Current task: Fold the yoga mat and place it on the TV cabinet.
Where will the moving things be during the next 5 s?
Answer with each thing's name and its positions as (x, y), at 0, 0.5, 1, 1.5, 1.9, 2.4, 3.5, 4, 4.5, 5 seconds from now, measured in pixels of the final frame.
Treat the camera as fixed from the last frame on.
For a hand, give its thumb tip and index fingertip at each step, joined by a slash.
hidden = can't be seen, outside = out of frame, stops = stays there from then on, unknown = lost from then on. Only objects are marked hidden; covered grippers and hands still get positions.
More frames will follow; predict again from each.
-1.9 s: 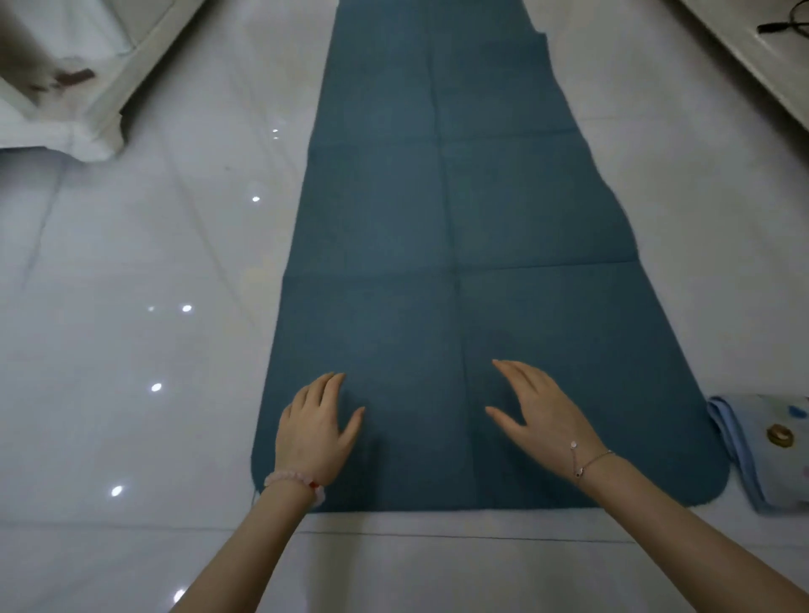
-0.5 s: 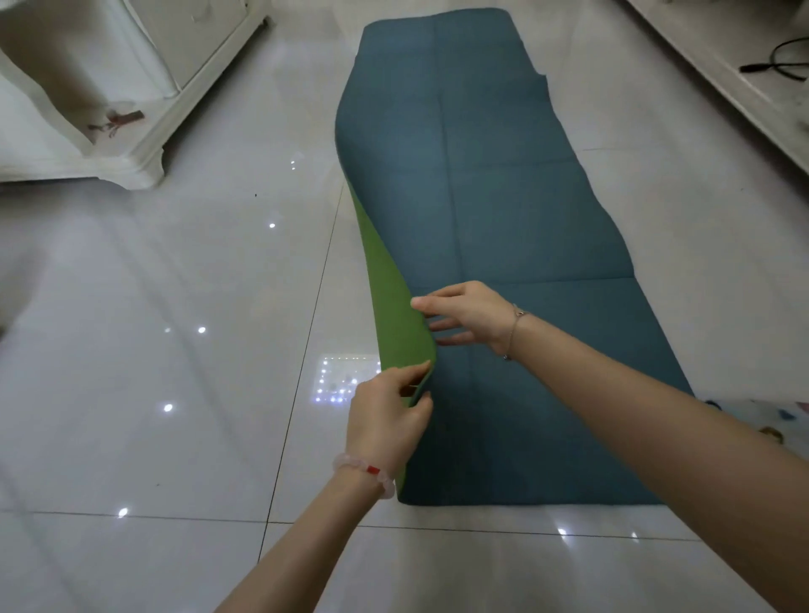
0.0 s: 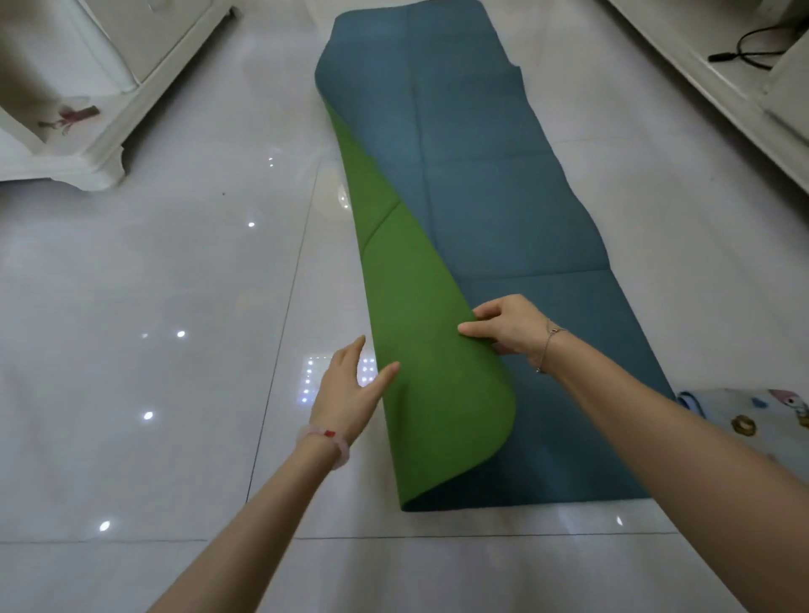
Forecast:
green and blue yoga mat: (455, 234) (495, 229) (522, 242) (515, 242) (514, 242) (495, 244) (505, 126) (487, 65) (470, 65) (464, 98)
left hand: (397, 362)/(365, 333) (510, 397)/(486, 336) (526, 416)/(524, 371) (488, 392)/(464, 347) (471, 392)/(448, 345) (441, 389)/(424, 357) (412, 130)/(404, 85) (417, 38)/(402, 7) (412, 52)/(406, 30) (415, 102)/(405, 90)
right hand: (459, 328)/(462, 325) (603, 337)/(610, 332) (649, 376)/(660, 375) (622, 378)/(656, 345) (609, 386)/(644, 363) (586, 360)/(596, 355) (609, 95)/(619, 53) (570, 26)/outside (528, 44)/(533, 29) (509, 91)/(514, 80)

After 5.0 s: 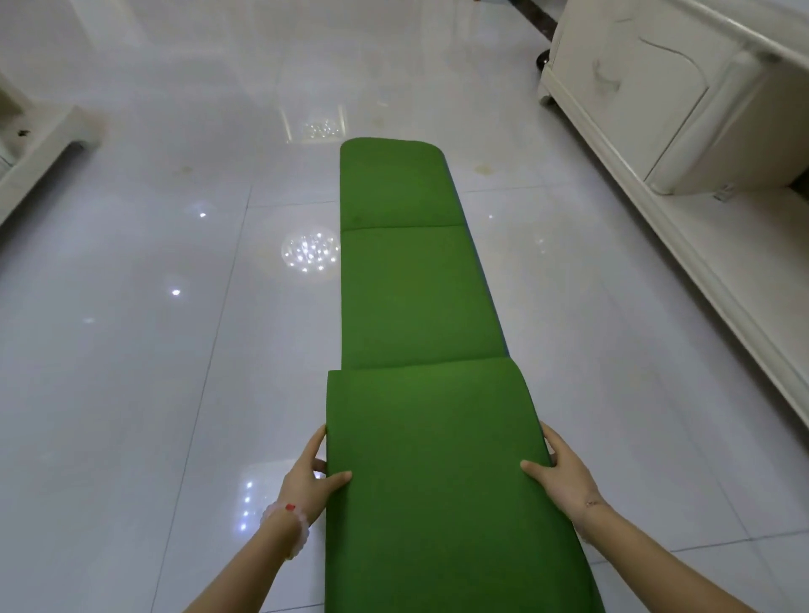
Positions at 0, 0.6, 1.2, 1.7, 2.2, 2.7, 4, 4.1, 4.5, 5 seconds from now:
green and blue yoga mat: (436, 417) (435, 428) (436, 430) (447, 370) (404, 172) (393, 129) (394, 162) (393, 162) (393, 174) (394, 172)
left hand: (348, 476)/(329, 423) (361, 517)/(344, 493) (362, 534)/(355, 489) (352, 443)/(342, 390) (327, 187)/(312, 155) (342, 137)/(332, 128) (356, 187)/(346, 195) (347, 189)/(341, 192) (349, 200)/(340, 201) (355, 189)/(349, 207)
right hand: (522, 463)/(525, 418) (512, 481)/(526, 445) (516, 486)/(533, 462) (542, 386)/(561, 348) (486, 145)/(505, 122) (447, 109)/(454, 99) (444, 176)/(448, 162) (440, 180)/(445, 165) (438, 194)/(457, 187) (439, 191)/(447, 202)

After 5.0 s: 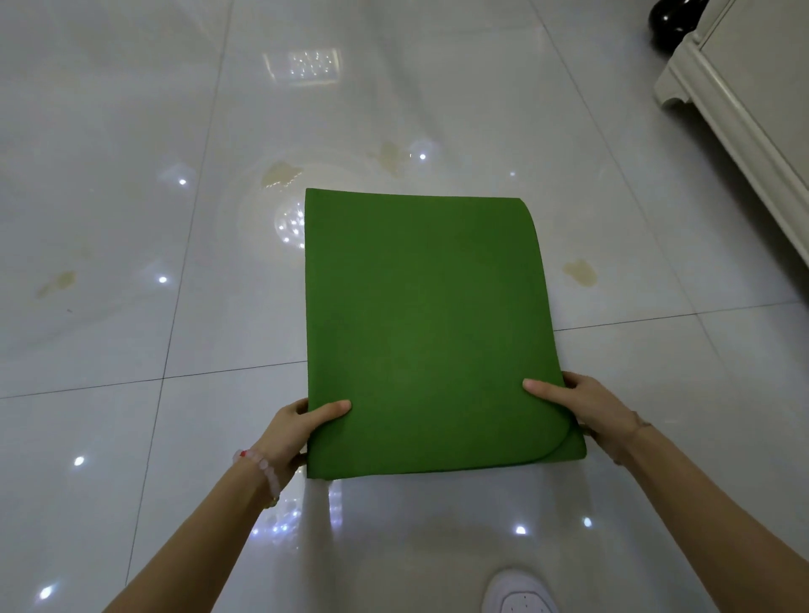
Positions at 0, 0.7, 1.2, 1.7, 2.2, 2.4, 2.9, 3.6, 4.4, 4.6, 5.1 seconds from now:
green and blue yoga mat: (430, 331) (437, 306) hidden hidden hidden hidden hidden hidden hidden hidden hidden
left hand: (356, 406)/(345, 402) (330, 358)/(321, 361) unknown
right hand: (522, 388)/(526, 377) (559, 351)/(569, 334) unknown

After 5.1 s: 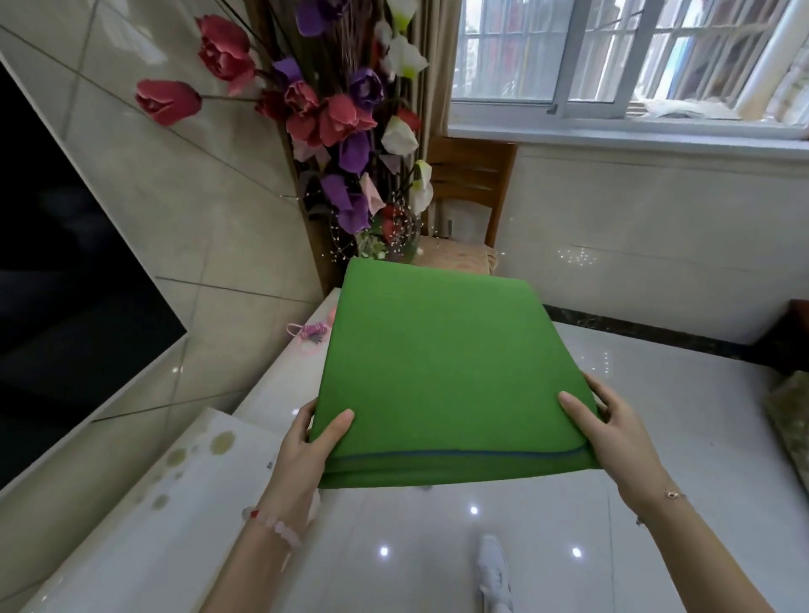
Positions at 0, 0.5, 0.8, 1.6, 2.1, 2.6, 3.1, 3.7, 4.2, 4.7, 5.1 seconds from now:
green and blue yoga mat: (449, 369) (400, 289) (355, 293) (307, 303) (287, 328) (287, 369) (289, 381) (289, 375) stops
left hand: (355, 415)/(343, 395) (349, 323)/(337, 320) (316, 327)/(304, 328) (296, 336)/(274, 347) (296, 368)/(272, 372) (304, 409)/(281, 418) (302, 422)/(280, 432) (307, 418)/(286, 432) (313, 327)/(306, 341) (321, 244)/(300, 253) (339, 231)/(315, 241)
right hand: (563, 392)/(570, 361) (470, 273)/(470, 260) (414, 272)/(414, 261) (351, 280)/(345, 274) (334, 311)/(323, 301) (333, 351)/(323, 342) (335, 366)/(331, 359) (336, 359)/(334, 352) (338, 300)/(328, 293) (344, 223)/(328, 217) (362, 201)/(335, 196)

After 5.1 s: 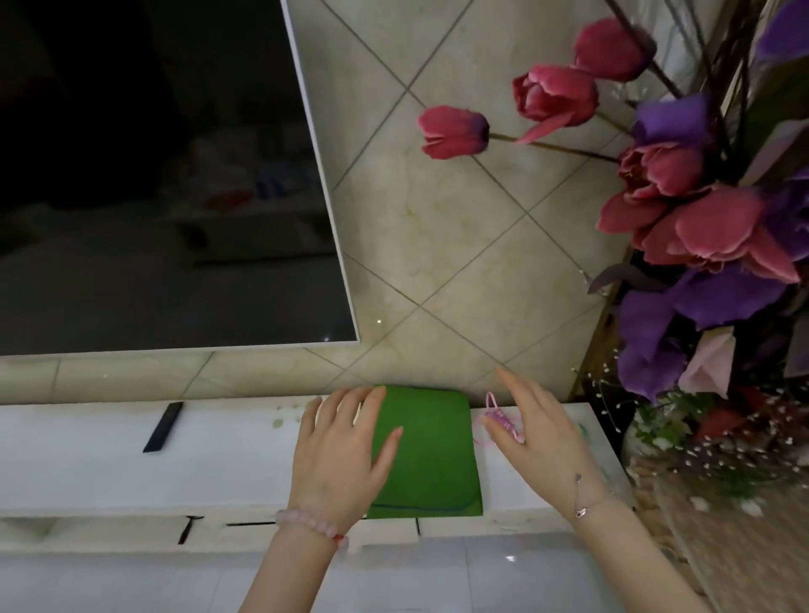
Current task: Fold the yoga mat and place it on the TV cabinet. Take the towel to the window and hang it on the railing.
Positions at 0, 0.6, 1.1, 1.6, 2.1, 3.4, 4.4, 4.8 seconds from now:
left hand: (394, 426)/(376, 402) outside/(320, 567) outside outside outside outside outside outside
right hand: (484, 416)/(491, 362) (453, 566)/(463, 482) outside/(550, 566) outside outside outside outside outside

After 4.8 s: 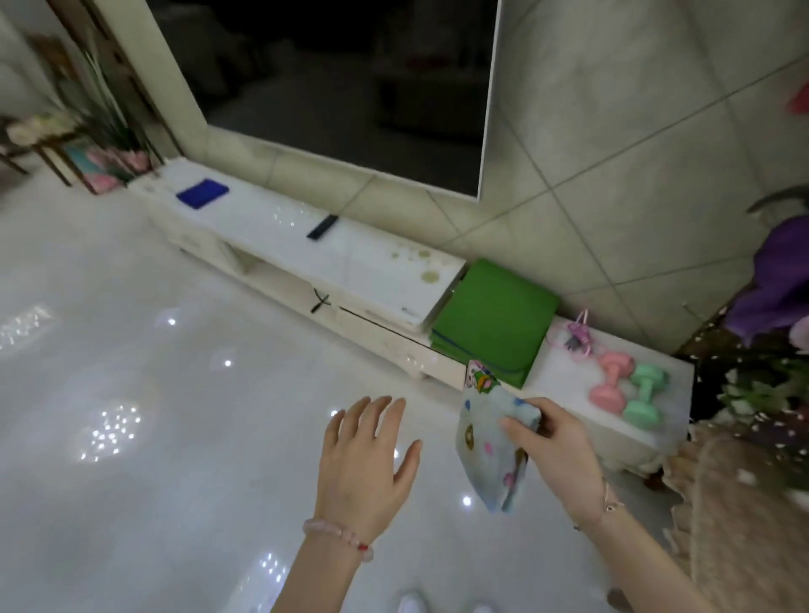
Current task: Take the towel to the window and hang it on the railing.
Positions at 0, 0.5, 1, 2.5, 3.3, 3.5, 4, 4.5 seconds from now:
light blue cartoon-print towel: (492, 436) (604, 422) outside hidden hidden hidden hidden hidden
left hand: (414, 439)/(398, 408) (520, 420)/(501, 383) (698, 387)/(707, 349) unknown
right hand: (504, 420)/(507, 414) (622, 406)/(631, 401) outside unknown

